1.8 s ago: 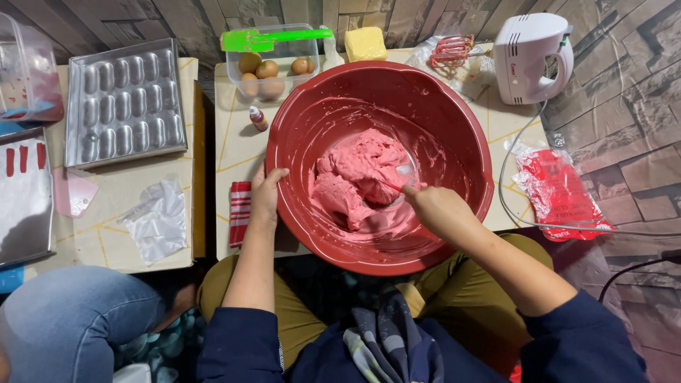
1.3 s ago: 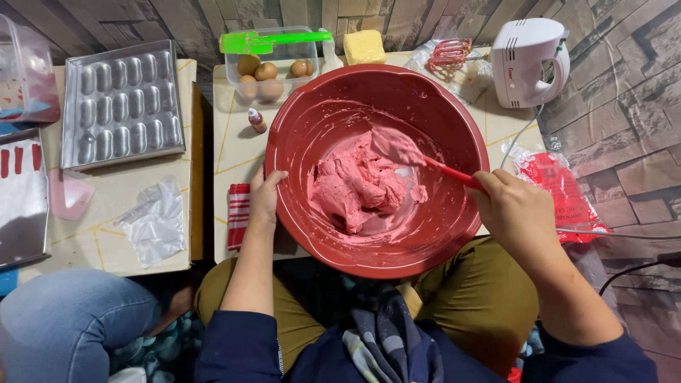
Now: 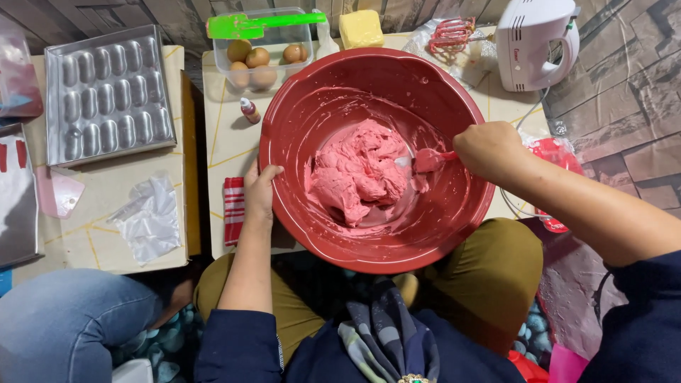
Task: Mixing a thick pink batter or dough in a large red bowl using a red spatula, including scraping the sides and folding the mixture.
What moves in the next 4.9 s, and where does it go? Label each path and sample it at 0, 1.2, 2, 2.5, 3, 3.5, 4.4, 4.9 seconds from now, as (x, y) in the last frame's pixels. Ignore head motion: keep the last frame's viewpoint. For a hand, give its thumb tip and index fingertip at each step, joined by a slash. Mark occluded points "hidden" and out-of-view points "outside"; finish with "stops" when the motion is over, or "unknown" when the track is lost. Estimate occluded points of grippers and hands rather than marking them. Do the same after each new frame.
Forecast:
large red mixing bowl: (377, 161) (375, 155) (377, 160) (371, 149) (371, 151) (368, 148) (379, 158) (376, 159)
red spatula: (447, 156) (412, 159) (424, 174) (400, 213) (403, 165) (404, 161) (370, 202) (404, 165)
left hand: (286, 168)/(279, 150) (297, 192)/(276, 179) (278, 141)/(280, 127) (289, 182)/(272, 165) (296, 195)/(272, 181) (291, 188)/(271, 174) (315, 210)/(288, 202) (313, 215)/(287, 200)
right hand: (472, 150)/(475, 158) (435, 180)/(448, 192) (465, 187)/(471, 193) (424, 220)/(436, 224) (427, 179)/(429, 181) (439, 180)/(444, 186) (387, 214)/(393, 217) (433, 188)/(445, 206)

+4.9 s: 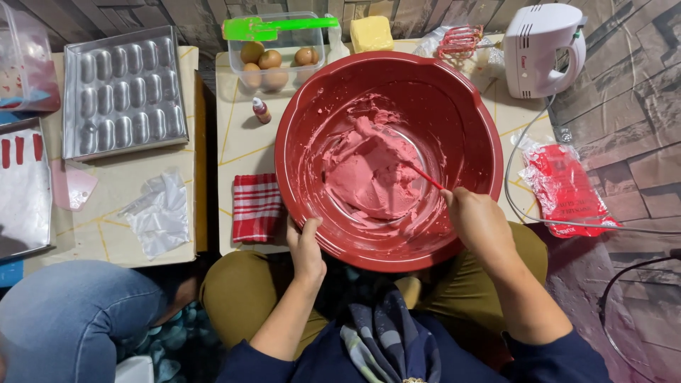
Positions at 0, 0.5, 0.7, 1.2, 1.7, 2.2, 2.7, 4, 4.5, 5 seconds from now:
red spatula: (415, 168) (422, 184) (437, 194) (422, 193) (422, 161) (416, 190) (443, 198) (418, 191) (431, 193) (448, 202)
left hand: (325, 215)/(298, 200) (326, 216)/(301, 200) (315, 218)/(305, 203) (319, 214)/(297, 192) (313, 207)/(296, 186) stops
right hand: (443, 192)/(455, 210) (453, 205)/(458, 211) (472, 214)/(490, 224) (442, 208)/(449, 198) (444, 186)/(448, 185) (437, 207)/(437, 204) (472, 205)/(474, 203) (444, 203)/(439, 197) (470, 203)/(451, 194) (478, 205)/(474, 201)

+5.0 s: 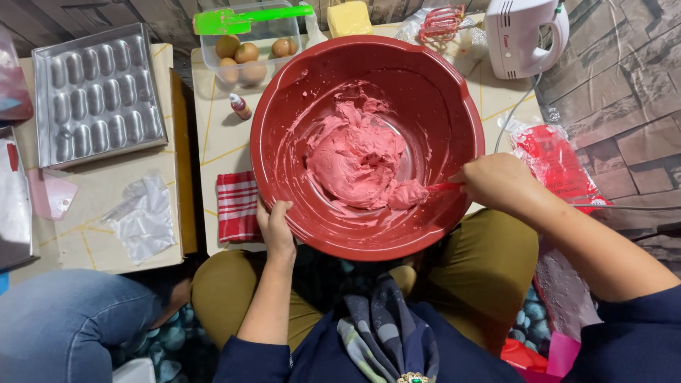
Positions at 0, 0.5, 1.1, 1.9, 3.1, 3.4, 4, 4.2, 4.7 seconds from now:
red spatula: (434, 189) (367, 200) (393, 152) (373, 195) (408, 173) (422, 139) (408, 192) (427, 174) (403, 108)
left hand: (297, 200)/(275, 177) (297, 201)/(275, 178) (297, 201)/(276, 178) (296, 202)/(275, 178) (297, 203)/(279, 179) (297, 203)/(279, 181) (297, 203)/(278, 180) (294, 202)/(281, 182) (276, 171)/(275, 155)
right hand: (464, 190)/(460, 187) (397, 215)/(388, 206) (423, 173)/(414, 162) (402, 210)/(391, 200) (448, 194)/(436, 180) (458, 162)/(452, 156) (436, 207)/(433, 203) (471, 186)/(462, 185) (424, 114)/(417, 108)

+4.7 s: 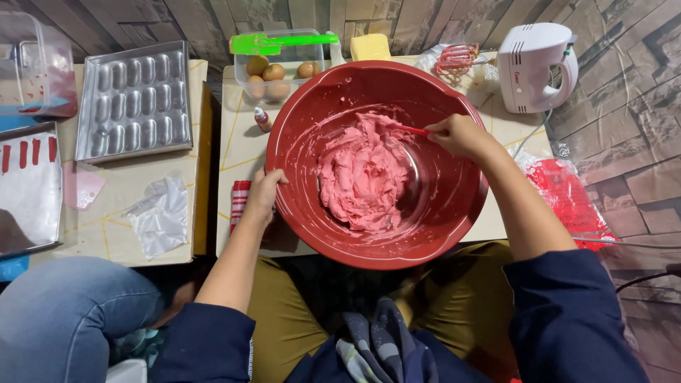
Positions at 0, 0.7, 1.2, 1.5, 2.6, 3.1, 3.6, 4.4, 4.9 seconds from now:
red spatula: (413, 131) (439, 150) (385, 133) (390, 163) (404, 147) (423, 172) (372, 148) (426, 149) (406, 153)
right hand: (433, 138)/(427, 132) (471, 158)/(467, 156) (408, 139)/(404, 134) (402, 174)/(403, 161) (424, 160)/(419, 155) (459, 178)/(447, 169) (384, 156)/(379, 153) (464, 175)/(455, 161) (446, 186)/(428, 166)

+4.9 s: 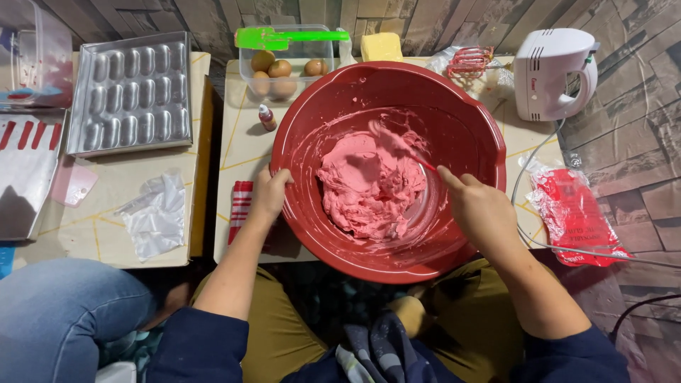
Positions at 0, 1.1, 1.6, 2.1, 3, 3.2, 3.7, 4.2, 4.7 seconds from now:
red spatula: (420, 160) (392, 149) (435, 153) (415, 152) (392, 187) (428, 163) (455, 210) (377, 222) (396, 157)
right hand: (462, 195)/(443, 174) (421, 181)/(408, 161) (451, 183)/(448, 169) (446, 175)/(434, 160) (414, 191)/(400, 183) (470, 171)/(449, 160) (481, 208)/(480, 208) (395, 236)/(392, 234) (408, 179)/(416, 175)

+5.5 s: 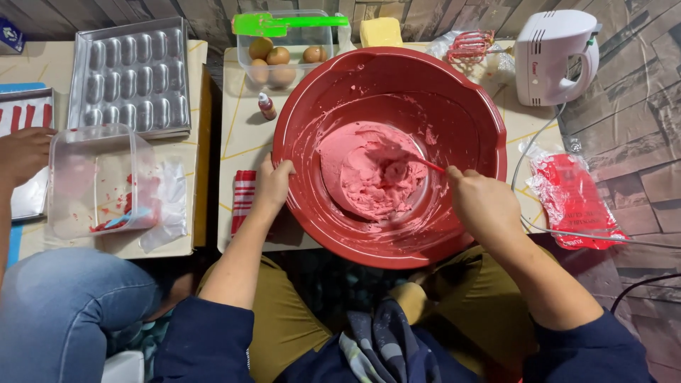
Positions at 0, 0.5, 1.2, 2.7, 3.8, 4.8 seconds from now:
red spatula: (426, 163) (428, 143) (413, 123) (362, 140) (401, 104) (357, 149)
left hand: (296, 170)/(294, 163) (294, 170)/(292, 163) (295, 169)/(292, 162) (299, 140)/(298, 146) (291, 137)/(294, 146) (288, 138)/(292, 147)
right hand: (466, 189)/(454, 174) (470, 182)/(457, 161) (434, 145)/(431, 137) (388, 145)/(379, 143) (438, 119)/(429, 109) (392, 146)/(383, 143)

